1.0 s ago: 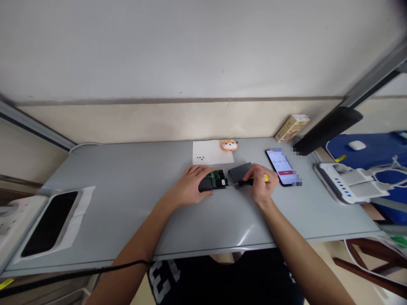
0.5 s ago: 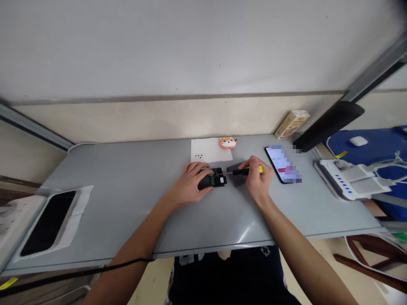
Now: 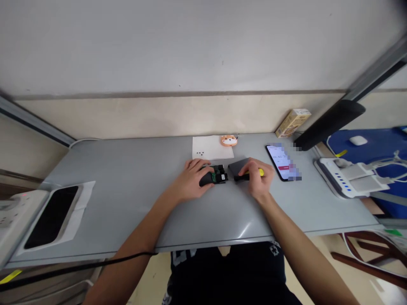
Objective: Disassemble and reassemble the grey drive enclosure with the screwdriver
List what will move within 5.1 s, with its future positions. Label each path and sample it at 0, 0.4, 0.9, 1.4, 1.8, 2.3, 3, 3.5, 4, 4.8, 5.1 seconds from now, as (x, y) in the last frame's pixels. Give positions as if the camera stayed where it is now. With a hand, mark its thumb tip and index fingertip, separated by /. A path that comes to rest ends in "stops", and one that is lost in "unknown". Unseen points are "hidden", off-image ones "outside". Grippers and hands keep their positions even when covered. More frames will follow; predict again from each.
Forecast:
black and yellow screwdriver: (244, 176) (239, 179) (240, 185) (241, 186) (237, 189) (241, 190) (248, 158) (247, 158) (262, 148) (259, 148) (262, 149)
green circuit board: (218, 174) (218, 173) (218, 173) (219, 173) (219, 173) (218, 174) (215, 171) (215, 171) (217, 172) (224, 175) (232, 199)
left hand: (212, 184)/(214, 174) (213, 186)/(215, 177) (212, 185)/(215, 178) (214, 179)/(217, 172) (213, 180)/(217, 171) (210, 183)/(214, 178) (207, 159)/(209, 161) (219, 152)/(219, 152) (220, 182)/(219, 160) (227, 187)/(227, 169) (235, 210)/(239, 194)
right hand: (252, 162)/(241, 178) (243, 167)/(233, 180) (243, 176)/(236, 188) (244, 178)/(236, 188) (238, 183)/(233, 192) (245, 181)/(235, 191) (263, 147)/(249, 154) (261, 146)/(247, 153) (281, 146)/(265, 145) (270, 145)/(258, 145) (266, 144)/(262, 147)

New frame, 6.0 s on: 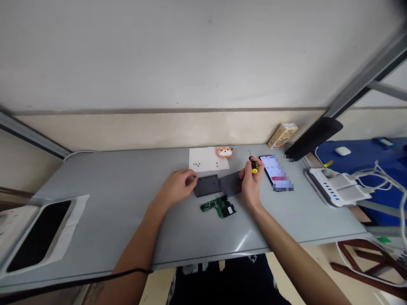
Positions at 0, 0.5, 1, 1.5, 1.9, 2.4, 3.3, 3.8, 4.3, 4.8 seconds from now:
black and yellow screwdriver: (252, 163) (248, 169) (245, 162) (246, 164) (247, 163) (248, 163) (253, 162) (248, 161) (245, 160) (239, 162)
grey enclosure cover with red lettering: (232, 184) (230, 183) (229, 183) (225, 179) stops
left hand: (197, 179)/(197, 180) (193, 180)/(194, 181) (221, 201)/(221, 198) (220, 204)/(226, 203) (219, 200)/(225, 201) (195, 172)/(196, 173) (189, 171)/(190, 173) (177, 172)/(174, 179) (175, 172)/(173, 178) (174, 173)/(172, 178)
right hand: (251, 162)/(252, 160) (238, 169)/(248, 162) (231, 170)/(242, 158) (233, 169)/(245, 158) (236, 170)/(247, 159) (237, 167)/(246, 157) (244, 167)/(251, 156) (244, 160)/(244, 156) (234, 167)/(233, 162) (229, 174)/(225, 168)

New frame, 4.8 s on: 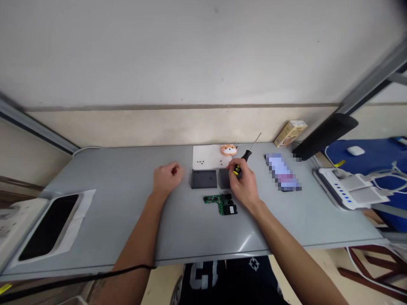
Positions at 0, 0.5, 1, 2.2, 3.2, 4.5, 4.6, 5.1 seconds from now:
black and yellow screwdriver: (244, 159) (234, 162) (235, 162) (238, 161) stops
left hand: (177, 170)/(176, 175) (184, 173)/(183, 178) (188, 175)/(188, 180) (193, 171)/(187, 181) stops
right hand: (233, 171)/(229, 166) (225, 176)/(220, 170) (226, 175)/(221, 170) (230, 175)/(226, 160) (231, 174)/(225, 161) (232, 175)/(225, 163) stops

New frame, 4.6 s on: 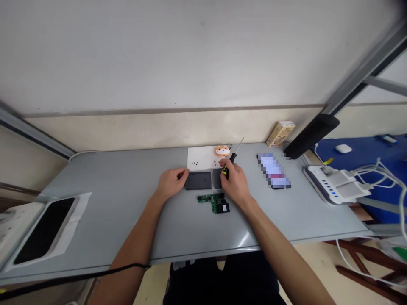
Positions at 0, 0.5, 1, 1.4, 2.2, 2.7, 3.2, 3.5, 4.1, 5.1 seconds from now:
black and yellow screwdriver: (231, 160) (232, 160) (231, 178) (225, 186) (211, 166) (210, 168) (243, 156) (236, 160) (236, 162) (233, 166)
green circuit board: (217, 202) (217, 202) (217, 202) (215, 202) (206, 180) stops
left hand: (188, 171)/(182, 181) (188, 172)/(183, 182) (189, 173)/(184, 183) (185, 172)/(184, 177) (186, 178)/(187, 178) (186, 180)/(188, 179) (203, 184)/(204, 174) (207, 190)/(208, 174) (208, 190)/(209, 175) (203, 177)/(204, 176)
right hand: (225, 175)/(219, 164) (225, 173)/(220, 165) (222, 197)/(219, 189) (215, 212)/(217, 203) (205, 190)/(206, 180) (203, 193)/(204, 181) (242, 156)/(237, 150) (238, 155)/(233, 159) (242, 154)/(234, 160) (237, 155)/(231, 164)

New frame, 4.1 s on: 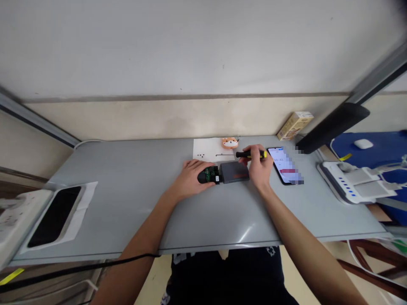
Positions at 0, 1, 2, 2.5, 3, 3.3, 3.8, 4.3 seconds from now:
black and yellow screwdriver: (246, 154) (242, 159) (236, 160) (235, 163) (239, 162) (238, 161) (236, 163) (232, 161)
left hand: (214, 183)/(215, 168) (210, 170)/(210, 169) (212, 183)/(215, 166) (212, 179)/(214, 169) (208, 173)/(209, 173) (209, 173)/(210, 171) (212, 182)/(215, 167) (212, 183)/(212, 175)
right hand: (253, 146)/(244, 152) (248, 148)/(239, 157) (233, 155)/(237, 157) (230, 160)/(235, 160) (239, 155)/(241, 156) (238, 155)/(240, 157) (230, 159)/(235, 160) (224, 157)/(230, 157)

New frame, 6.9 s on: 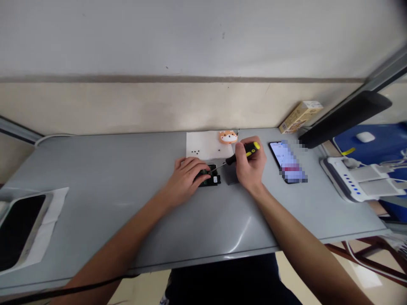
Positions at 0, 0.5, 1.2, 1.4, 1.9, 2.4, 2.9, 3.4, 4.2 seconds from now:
black and yellow screwdriver: (239, 155) (238, 155) (235, 159) (238, 158) (244, 157) (246, 153) (235, 159) (232, 160) (226, 155)
left hand: (208, 176)/(209, 173) (206, 173)/(207, 174) (205, 175)/(206, 177) (206, 174)/(206, 175) (202, 168)/(201, 170) (203, 169)/(204, 169) (210, 190)/(212, 164) (210, 188)/(213, 166) (208, 185)/(211, 176)
right hand: (238, 143)/(239, 150) (238, 144)/(239, 150) (234, 147)/(237, 154) (238, 146)/(239, 153) (248, 145)/(247, 151) (253, 141)/(249, 149) (232, 147)/(235, 153) (225, 152)/(231, 156) (217, 151)/(227, 155)

